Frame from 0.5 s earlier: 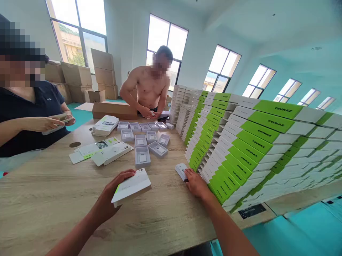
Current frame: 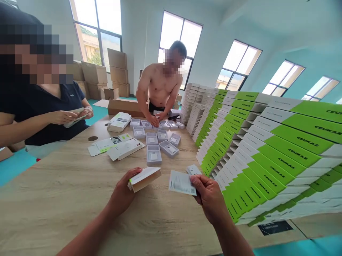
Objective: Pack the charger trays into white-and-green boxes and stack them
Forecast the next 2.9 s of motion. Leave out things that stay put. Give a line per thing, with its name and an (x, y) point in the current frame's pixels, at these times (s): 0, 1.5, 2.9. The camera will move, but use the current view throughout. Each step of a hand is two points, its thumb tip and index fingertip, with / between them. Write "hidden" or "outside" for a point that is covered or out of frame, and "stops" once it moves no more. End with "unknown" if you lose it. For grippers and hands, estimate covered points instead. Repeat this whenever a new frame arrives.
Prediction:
white-and-green box: (145, 178) (150, 184) (158, 249)
plastic charger tray: (154, 154) (162, 201) (158, 243)
left hand: (141, 183)/(141, 171) (134, 185)/(143, 175) outside/(139, 234)
right hand: (191, 174)/(187, 185) (159, 207)/(164, 180) (176, 255)/(174, 231)

